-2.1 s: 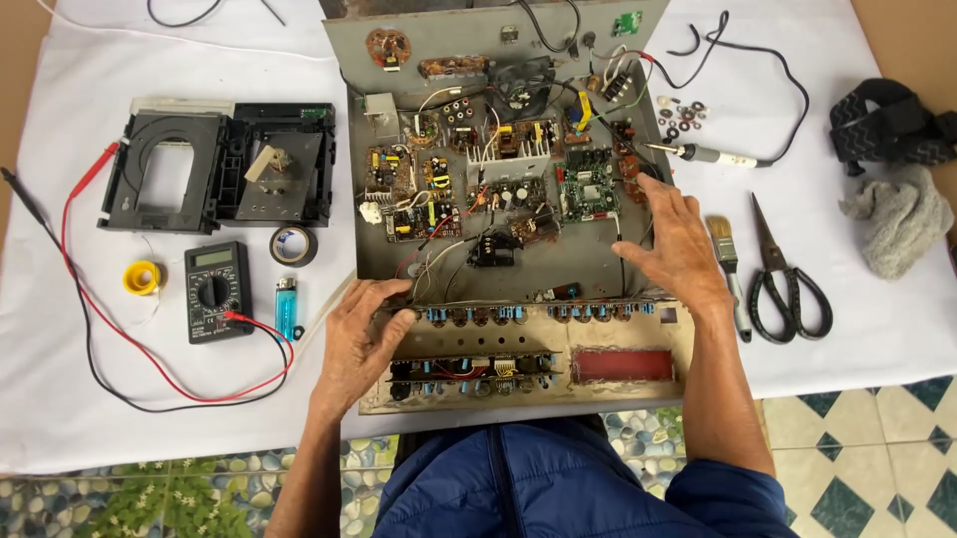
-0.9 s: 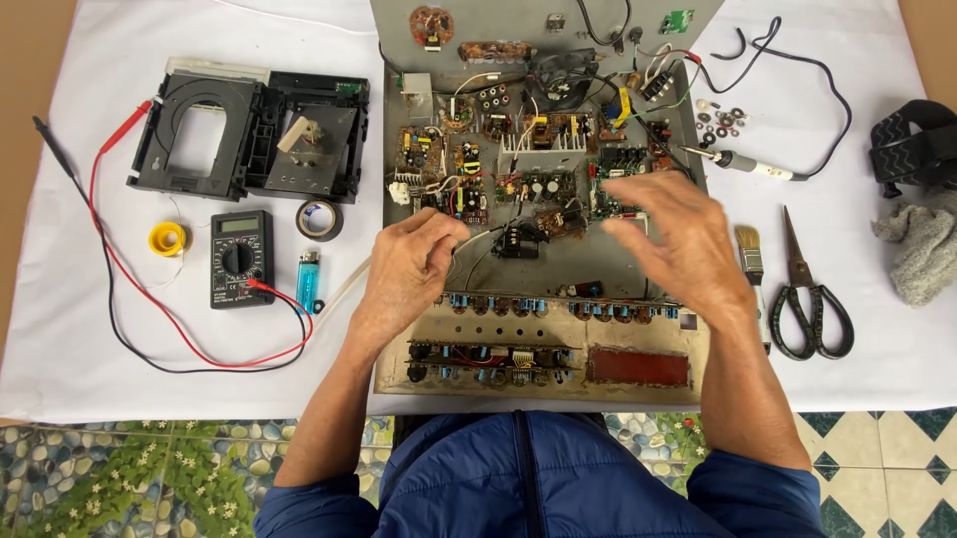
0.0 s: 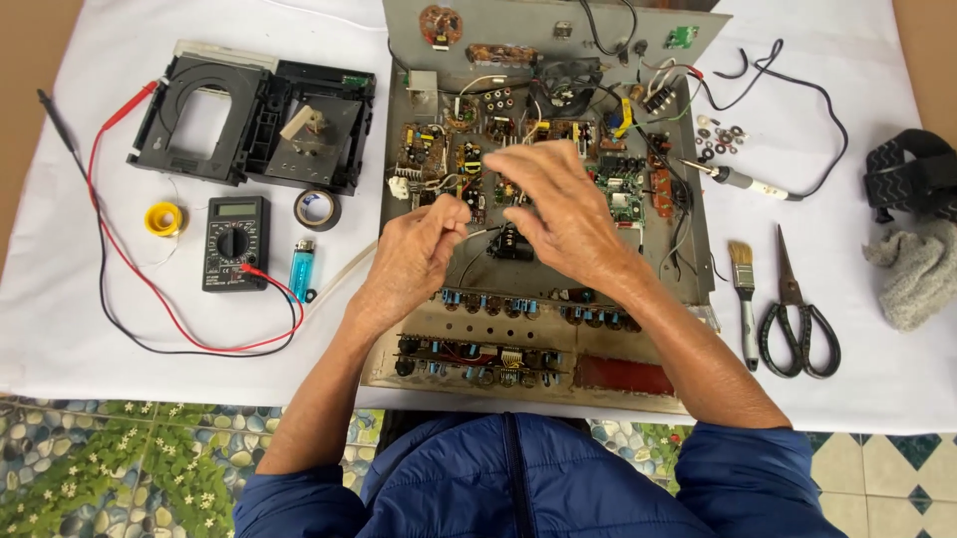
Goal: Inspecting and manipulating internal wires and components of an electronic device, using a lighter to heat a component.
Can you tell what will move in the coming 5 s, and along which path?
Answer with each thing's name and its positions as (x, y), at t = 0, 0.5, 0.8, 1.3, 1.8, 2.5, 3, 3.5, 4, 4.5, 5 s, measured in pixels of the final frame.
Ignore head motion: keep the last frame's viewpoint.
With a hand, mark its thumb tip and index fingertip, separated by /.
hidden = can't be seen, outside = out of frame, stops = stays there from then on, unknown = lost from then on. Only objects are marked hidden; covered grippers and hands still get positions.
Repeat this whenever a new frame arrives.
thin red and black wire pair: (461, 194) (465, 203) (461, 210) (453, 204) (454, 200) (476, 198) (474, 189) (481, 187) (478, 186) (478, 188) (480, 199)
left hand: (457, 234)/(467, 225) (446, 225)/(451, 197) (457, 241)/(463, 242) (449, 247)/(447, 247) (442, 250)/(449, 236) (464, 203)/(457, 211) (460, 191)/(459, 198) (473, 190)/(467, 196) (468, 194)/(463, 201) (466, 191)/(463, 202) (461, 198)/(459, 206)
right hand: (508, 204)/(485, 157) (487, 187)/(477, 189) (485, 189)/(476, 192) (482, 189)/(477, 192) (500, 194)/(496, 198) (483, 191)/(483, 198) (477, 191)/(483, 195) (485, 187)/(499, 192) (480, 188)/(490, 197) (482, 189)/(490, 194) (493, 195)/(499, 199)

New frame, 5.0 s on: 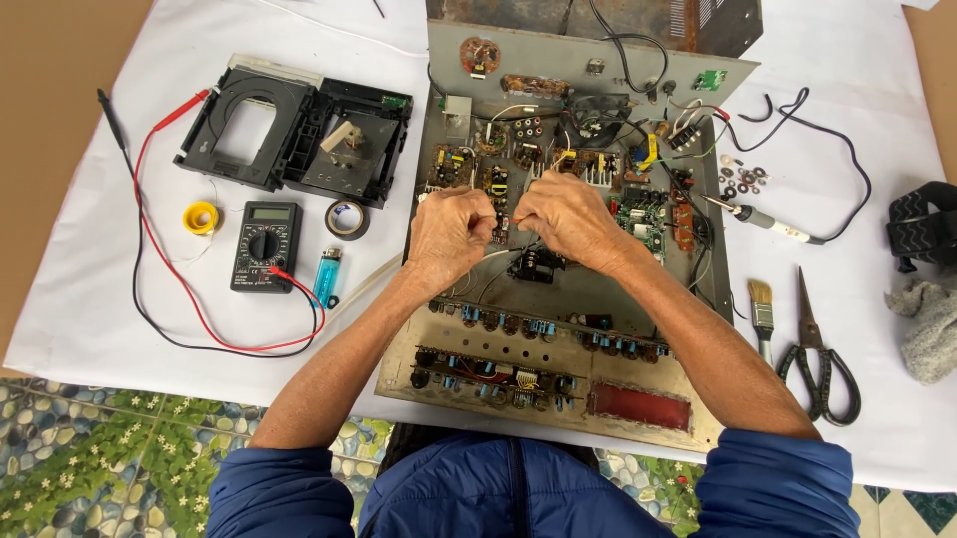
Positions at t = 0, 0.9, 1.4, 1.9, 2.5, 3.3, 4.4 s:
thin red and black wire pair: (505, 224) (496, 251) (499, 250) (483, 257) stops
left hand: (487, 222)/(484, 230) (465, 267)/(469, 280) (487, 277)/(485, 280) (389, 211)/(403, 214) (306, 282)/(304, 279) (328, 293)/(302, 290) (335, 274)/(318, 276)
right hand: (518, 221)/(522, 225) (507, 244)/(522, 245) (508, 240)/(523, 243) (518, 236)/(520, 238) (581, 285)/(581, 269) outside/(500, 521) (543, 536)/(500, 508)

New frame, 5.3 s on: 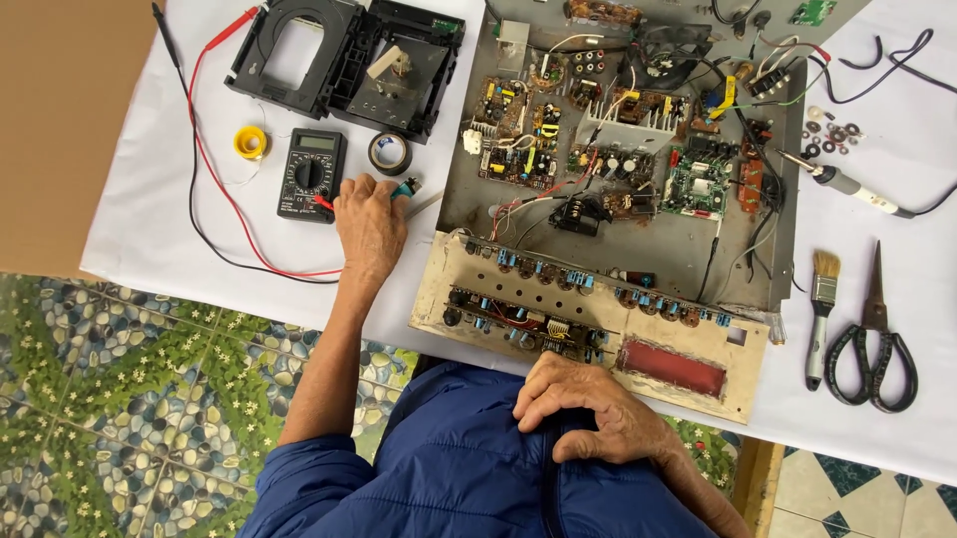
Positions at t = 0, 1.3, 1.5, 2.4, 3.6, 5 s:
blue lighter: (398, 191) (393, 188) (402, 194) (396, 198) (512, 223) (560, 222)
left hand: (400, 198)/(394, 189) (392, 198)/(392, 179) (397, 205)/(400, 187) (389, 211)/(393, 196) (518, 223)/(534, 200) (568, 229)/(579, 211)
right hand: (554, 452)/(521, 430) (491, 421)/(479, 416) (610, 474)/(573, 455) outside (770, 223)/(785, 220) (786, 195)/(800, 174)

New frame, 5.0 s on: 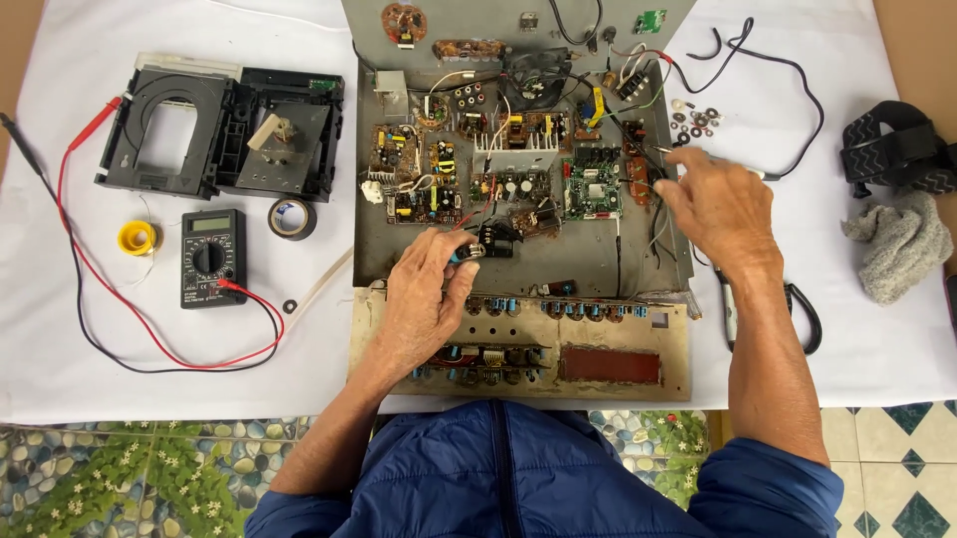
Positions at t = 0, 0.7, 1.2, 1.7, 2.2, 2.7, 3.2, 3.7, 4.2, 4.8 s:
blue lighter: (462, 256) (421, 250) (416, 247) (412, 249) (403, 250) (399, 233) (393, 185) (383, 200) (366, 220) (371, 231)
thin red and black wire pair: hidden (462, 229) (464, 230) (453, 231) (449, 220) (438, 214) (437, 178) (425, 183) (409, 206) (414, 212)
left hand: (471, 260)/(476, 241) (443, 247)/(442, 227) (441, 244)/(439, 233) (444, 261)/(431, 271) (437, 238)/(429, 237) (411, 237)/(411, 228) (427, 189)/(430, 192) (414, 201)/(416, 207) (397, 223)/(396, 226) (397, 227)/(397, 235)
right hand: (664, 183)/(671, 162) (591, 74)/(577, 83) (517, 156)/(511, 168) (470, 222)/(467, 227) (463, 208)/(470, 210) (466, 198)/(472, 200) (469, 234)/(470, 238) (483, 227)/(475, 231) (438, 240)/(434, 242) (431, 237)/(437, 234)

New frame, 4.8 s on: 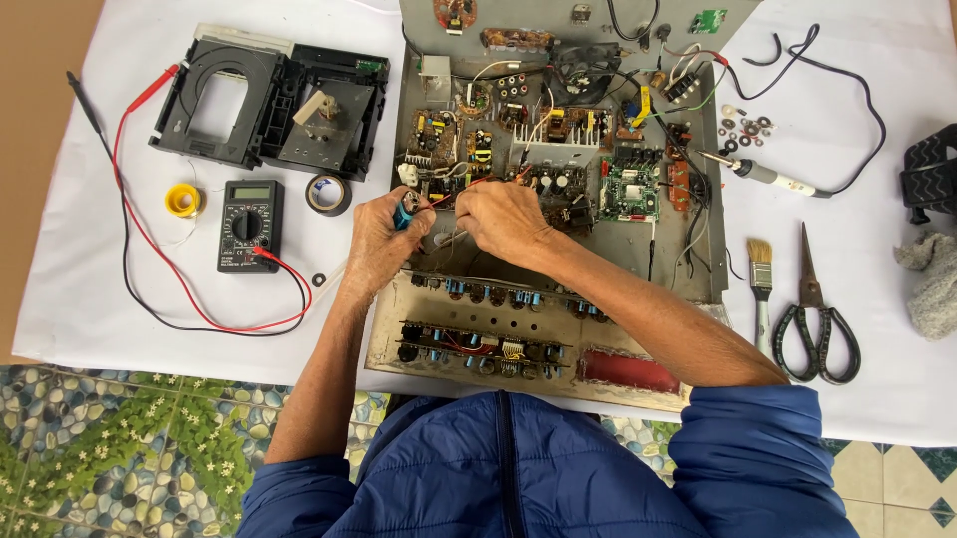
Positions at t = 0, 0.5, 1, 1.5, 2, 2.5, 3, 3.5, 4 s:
blue lighter: (404, 212) (406, 212) (405, 211) (408, 205) (414, 217) (420, 223) (425, 231) (427, 239) (431, 241)
thin red and black wire pair: (447, 197) (453, 200) (450, 201) (454, 203) (458, 224) (464, 223) (463, 229) stops
left hand: (429, 211)/(429, 218) (435, 214)/(435, 219) (437, 214)/(437, 220) (442, 209)/(443, 210) (449, 215)/(454, 224) (453, 222)/(458, 233) (463, 229)/(471, 238) (462, 241)/(457, 247) (454, 239)/(456, 242)
right hand: (460, 225)/(467, 223) (468, 241)/(477, 247) (468, 238)/(474, 246) (460, 232)/(459, 225) (465, 231)/(463, 219) (472, 219)/(469, 211) (466, 213)/(468, 208) (473, 208)/(476, 212) (468, 214)/(477, 216)

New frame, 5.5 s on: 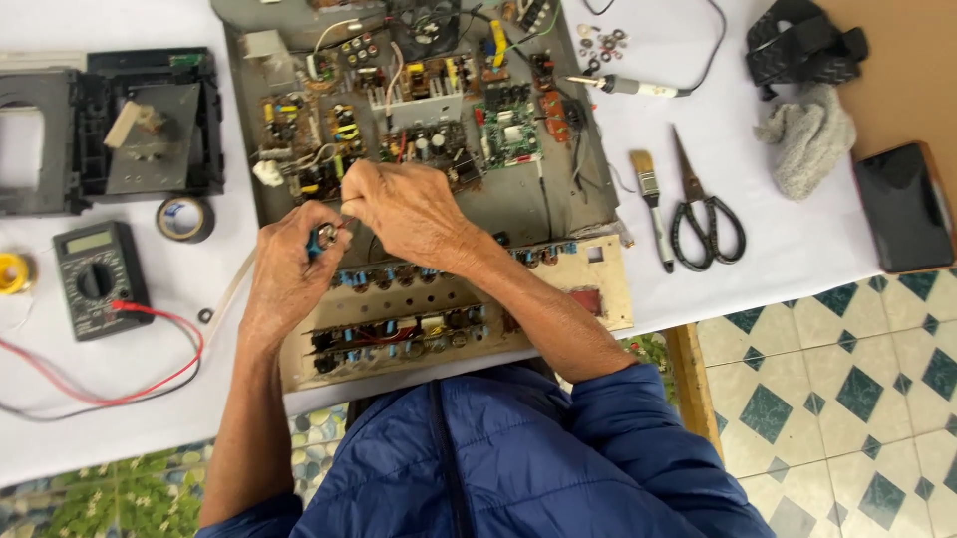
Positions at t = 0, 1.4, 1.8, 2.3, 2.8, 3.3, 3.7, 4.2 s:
blue lighter: (320, 241) (318, 243) (313, 247) (310, 246) (307, 249) (252, 252) (195, 260) (448, 271)
thin red and black wire pair: (345, 220) (365, 207) (362, 206) (364, 196) (362, 196) (331, 221) stops
thin gray wire: (580, 157) (580, 157) (580, 157) (580, 157) (580, 157) (566, 165) (576, 179) (572, 179)
left hand: (345, 228)/(341, 233) (343, 233)/(339, 239) (343, 236)/(338, 239) (341, 233)/(336, 236) (337, 232)/(331, 242) (288, 244)/(276, 247) (228, 246)/(214, 247) (453, 245)/(459, 246)
right hand: (345, 205)/(364, 202) (487, 135)/(475, 145) (546, 192)/(551, 190) (545, 176)/(548, 188) (524, 193)/(524, 187) (574, 118)/(577, 124) (557, 168)/(560, 172) (559, 133)/(561, 148)

